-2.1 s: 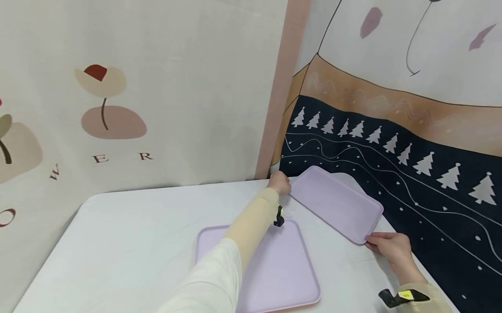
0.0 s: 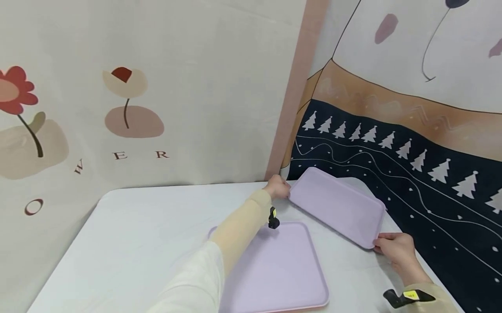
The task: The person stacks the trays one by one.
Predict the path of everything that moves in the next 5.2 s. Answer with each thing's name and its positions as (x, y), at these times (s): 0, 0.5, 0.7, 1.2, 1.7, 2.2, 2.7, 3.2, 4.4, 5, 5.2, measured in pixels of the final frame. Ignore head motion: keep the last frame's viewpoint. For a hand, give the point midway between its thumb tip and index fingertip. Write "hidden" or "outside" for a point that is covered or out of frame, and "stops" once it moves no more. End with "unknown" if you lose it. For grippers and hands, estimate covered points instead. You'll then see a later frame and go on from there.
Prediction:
lavender plastic tray: (336, 208) (330, 204) (328, 203) (321, 203) (315, 206) (308, 208) (296, 211) (289, 214) (270, 223) (264, 233) (263, 236)
left hand: (282, 192) (275, 193) (272, 195) (266, 200) (259, 205) (249, 208) (236, 217) (225, 224) (201, 245) (191, 262) (190, 265)
right hand: (371, 239) (368, 236) (368, 235) (364, 233) (359, 234) (353, 234) (344, 234) (338, 235) (324, 239) (321, 247) (319, 250)

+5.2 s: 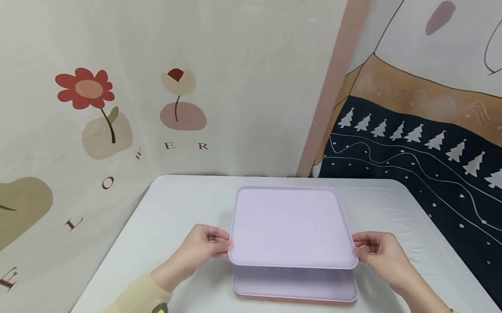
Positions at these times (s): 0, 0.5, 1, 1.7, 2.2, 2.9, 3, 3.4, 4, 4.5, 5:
lavender plastic tray: (291, 226) (292, 232) (292, 235) (295, 241) (295, 245) (295, 249) (295, 249) (295, 251) (294, 252) stops
left hand: (224, 244) (224, 251) (224, 254) (226, 260) (228, 264) (229, 268) (229, 269) (229, 270) stops
right hand: (348, 247) (349, 253) (350, 256) (352, 263) (352, 267) (349, 270) (348, 270) (348, 272) (347, 274) stops

